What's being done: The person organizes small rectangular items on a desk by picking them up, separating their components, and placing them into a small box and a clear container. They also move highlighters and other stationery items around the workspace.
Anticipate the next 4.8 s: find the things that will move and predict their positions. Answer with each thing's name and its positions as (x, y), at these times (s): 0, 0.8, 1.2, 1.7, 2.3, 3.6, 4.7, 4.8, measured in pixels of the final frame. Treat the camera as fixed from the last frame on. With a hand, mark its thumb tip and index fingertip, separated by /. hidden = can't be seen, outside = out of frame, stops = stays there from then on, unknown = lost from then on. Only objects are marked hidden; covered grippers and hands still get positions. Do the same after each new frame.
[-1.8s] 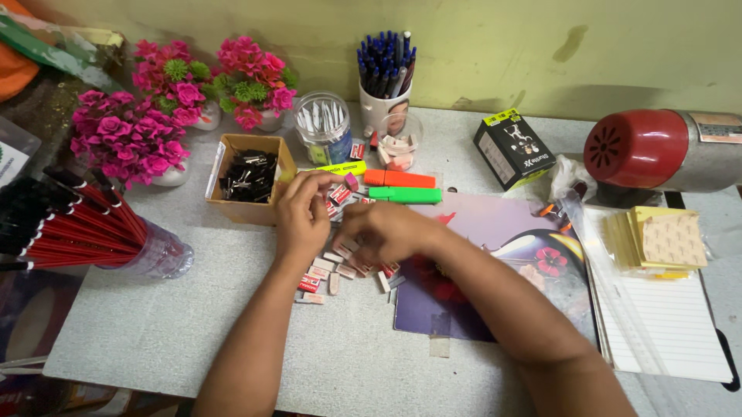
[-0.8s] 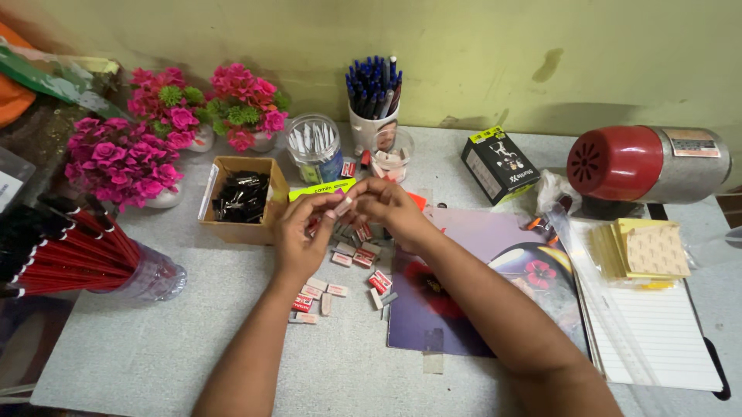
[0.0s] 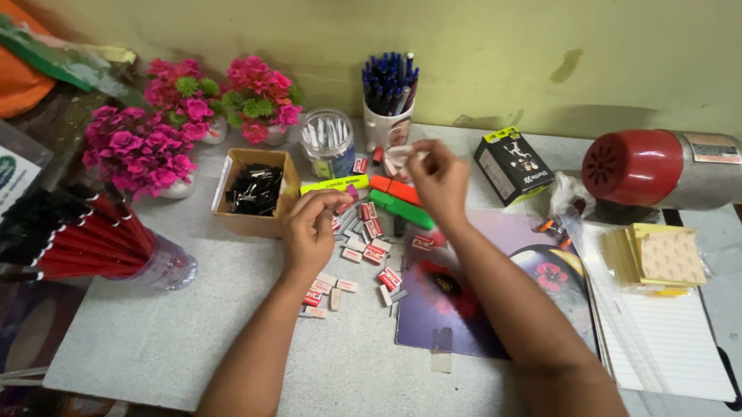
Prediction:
left hand: (331, 205)/(345, 198) (341, 307)/(331, 267) (337, 273)/(346, 241) (343, 268)/(341, 229) (339, 249)/(342, 222) (367, 223)/(357, 207) (351, 204)/(352, 199) (342, 204)/(349, 196)
right hand: (413, 158)/(412, 150) (381, 285)/(366, 281) (386, 288)/(370, 283) (366, 266)/(349, 252) (377, 202)/(374, 193) (384, 215)/(372, 200) (409, 166)/(410, 152) (404, 175)/(399, 166)

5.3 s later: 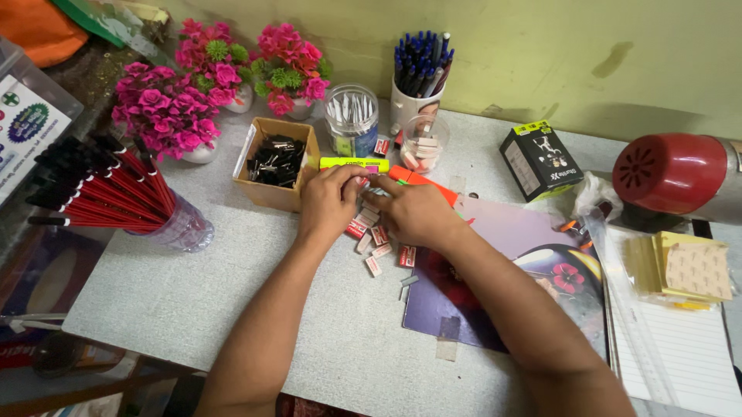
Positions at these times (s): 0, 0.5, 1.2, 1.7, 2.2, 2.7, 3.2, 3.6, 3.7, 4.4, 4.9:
small clear plastic container: (422, 144) (422, 144) (422, 144) (422, 144) (422, 144) (422, 144) (422, 144) (422, 144) (422, 144) (439, 137) (440, 137)
small white eraser: hidden hidden hidden hidden hidden hidden (375, 187) (393, 166) (406, 141) hidden hidden
left hand: (356, 179)/(362, 170) (355, 191)/(368, 178) (375, 190)/(377, 173) (354, 204)/(367, 197) (355, 236)/(363, 191) (352, 228)/(359, 184) (379, 193)/(375, 175) (396, 169)/(385, 158) (406, 144)/(400, 129) (439, 151)/(419, 106) (408, 129)/(403, 110)
right hand: (387, 220)/(365, 198) (385, 212)/(381, 197) (397, 176)/(393, 163) (424, 161)/(421, 152) (375, 235)/(360, 218) (370, 235)/(369, 209) (388, 181)/(386, 174) (443, 140)/(443, 132) (447, 148)/(451, 122) (432, 162)/(446, 111) (435, 163)/(450, 113)

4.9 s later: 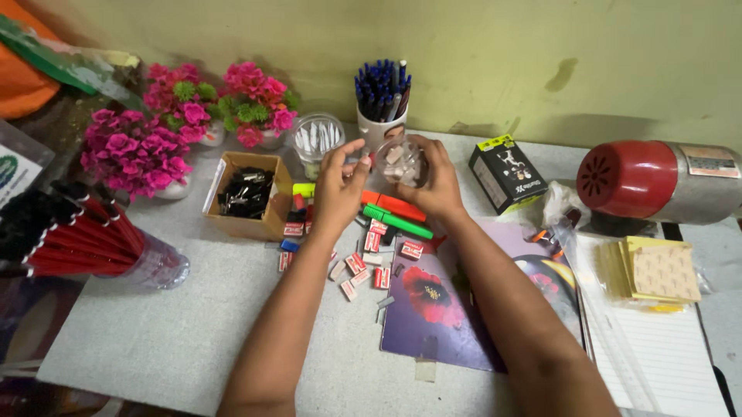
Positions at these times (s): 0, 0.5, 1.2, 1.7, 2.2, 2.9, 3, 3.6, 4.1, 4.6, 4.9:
orange highlighter: (394, 205) (394, 205) (394, 205) (394, 205) (394, 205) (394, 205) (394, 205) (394, 205) (394, 205) (368, 195) (386, 211)
small white eraser: (349, 290) (349, 290) (349, 290) (349, 290) (349, 290) (349, 290) (349, 290) (349, 290) (340, 249) (332, 209) (353, 208)
small white eraser: (361, 277) (361, 277) (361, 277) (361, 277) (361, 277) (361, 277) (361, 277) (361, 277) (358, 273) (334, 224) hidden
small white eraser: (372, 258) (372, 258) (372, 258) (347, 213) hidden hidden hidden hidden hidden hidden hidden
small white eraser: (337, 270) (337, 270) (337, 270) (337, 270) (337, 270) (345, 212) (346, 204) hidden hidden hidden hidden
left hand: (367, 159)/(362, 141) (362, 272)/(370, 253) (330, 237)/(341, 208) (345, 226)/(338, 206) (331, 206)/(333, 200) (320, 201)/(334, 202) (329, 203)/(341, 198) (343, 207)/(349, 202) (358, 299)/(360, 264) (329, 219)/(332, 191) (346, 217)/(346, 197)
right hand: (400, 188)/(409, 139) (399, 186)/(409, 148) (363, 265)/(348, 254) (357, 226)/(350, 209) (406, 163)/(411, 155) (345, 246)/(341, 232) (354, 220)/(356, 210) (392, 182)/(395, 171) (396, 208)/(390, 197) (383, 225)/(367, 213) (357, 223)/(348, 197)

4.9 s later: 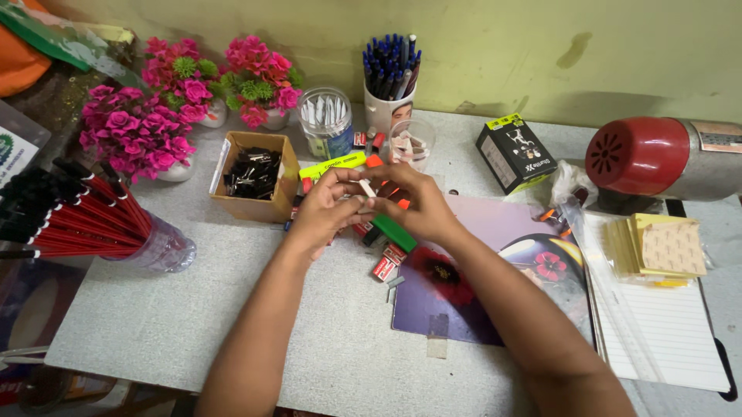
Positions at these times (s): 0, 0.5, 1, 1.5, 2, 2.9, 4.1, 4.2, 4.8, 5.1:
green highlighter: (392, 229) (392, 229) (392, 229) (392, 229) (392, 229) (380, 203) (395, 176) (395, 178) (325, 236) (311, 236)
orange highlighter: (388, 185) (388, 185) (388, 185) (388, 185) (398, 156) (358, 142) (360, 125) (348, 150) (282, 266) (257, 278)
yellow highlighter: (333, 164) (333, 164) (333, 164) (333, 164) (333, 164) (358, 162) (365, 146) (356, 172) (291, 263) (271, 284)
small clear plastic container: (409, 146) (409, 146) (421, 141) (436, 111) stops
small black carton: (516, 152) (516, 152) (516, 152) (502, 133) (448, 154) stops
small white eraser: (366, 189) (380, 169) hidden hidden hidden hidden hidden hidden hidden hidden
left hand: (360, 198)/(360, 177) (371, 168)/(365, 157) (442, 154)/(418, 100) (404, 155)/(408, 133) (382, 165)/(391, 135) (337, 151)/(340, 144) (369, 141)/(355, 123) (355, 170)/(350, 146) (290, 283)/(274, 249) (271, 302)/(245, 251)
right hand: (374, 203)/(365, 177) (430, 156)/(435, 132) (432, 168)/(443, 123) (493, 149)/(527, 101) (442, 171)/(461, 122) (383, 221)/(390, 196) (391, 194)/(394, 173) (389, 194)/(393, 172) (330, 252)/(323, 219) (315, 251)/(304, 223)

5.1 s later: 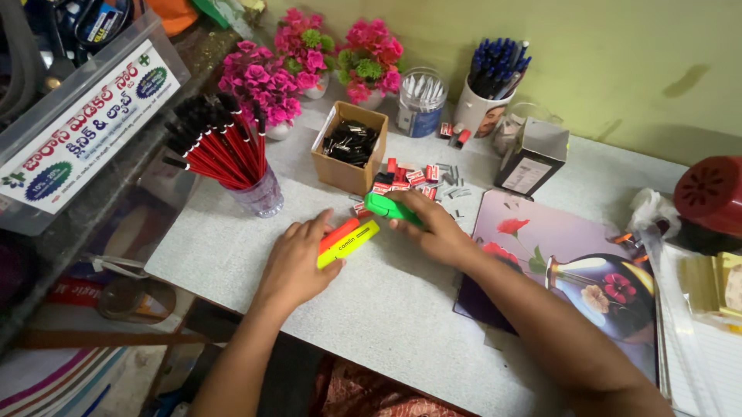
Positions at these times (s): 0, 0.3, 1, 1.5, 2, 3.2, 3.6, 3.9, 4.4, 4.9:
green highlighter: (392, 210) (384, 217) (367, 216) (341, 225) (328, 222) (314, 224) stops
orange highlighter: (339, 235) (333, 238) (342, 248) (328, 244) (325, 239) (305, 241) stops
yellow highlighter: (348, 244) (346, 246) (342, 259) (343, 259) (328, 254) (301, 260) stops
red pencil sharpener: (463, 138) (463, 138) (463, 138) (463, 138) (463, 138) (469, 137) (497, 143) (523, 148) hidden hidden
red-labelled pencil sharpener: (445, 130) (445, 130) (445, 130) (445, 130) (445, 130) (445, 130) (445, 130) (445, 130) (484, 131) (544, 132)
left hand: (342, 262)/(330, 210) (335, 262)/(329, 233) (334, 262)/(339, 232) (317, 257)/(305, 215) (329, 266)/(316, 217) (467, 158)/(475, 139) (474, 157)/(474, 145) (533, 148)/(530, 133) (446, 141)/(444, 132) (538, 140)/(530, 116)
right hand: (393, 224)/(388, 197) (390, 215)/(377, 218) (378, 230)/(369, 215) (351, 222)/(349, 211) (406, 203)/(400, 188) (470, 236)/(460, 198) (528, 177)/(593, 116) (509, 188)/(542, 137) (505, 184)/(551, 131) (502, 183)/(553, 132)

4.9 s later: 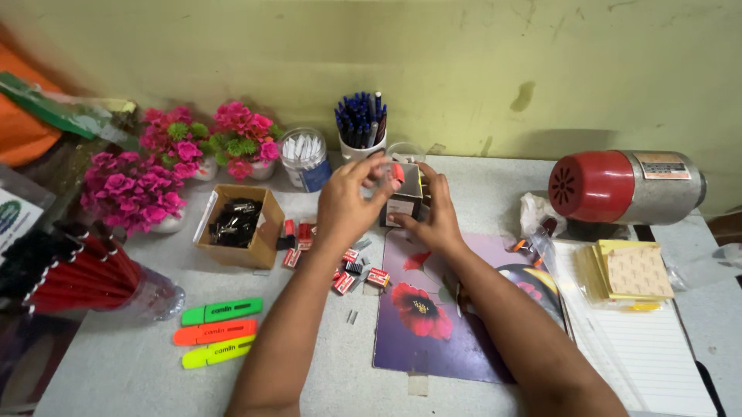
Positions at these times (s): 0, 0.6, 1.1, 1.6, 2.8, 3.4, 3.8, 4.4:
small black carton: (403, 195) (384, 202) stops
red-labelled pencil sharpener: (378, 278) (378, 278) (378, 278) (378, 278) (378, 278) (366, 263) (350, 232) (349, 230)
left hand: (392, 182)/(382, 161) (319, 238)/(332, 216) (296, 236)/(310, 215) (304, 214)/(311, 208) (288, 235)/(279, 231) (344, 254)/(344, 230) (340, 237)/(347, 214) (345, 237)/(346, 216)
right hand: (390, 221)/(418, 164) (351, 292)/(338, 265) (354, 272)/(339, 261) (352, 207)/(344, 200) (387, 200)/(379, 185) (370, 268)/(357, 256) (357, 234)/(356, 216) (361, 231)/(361, 225)

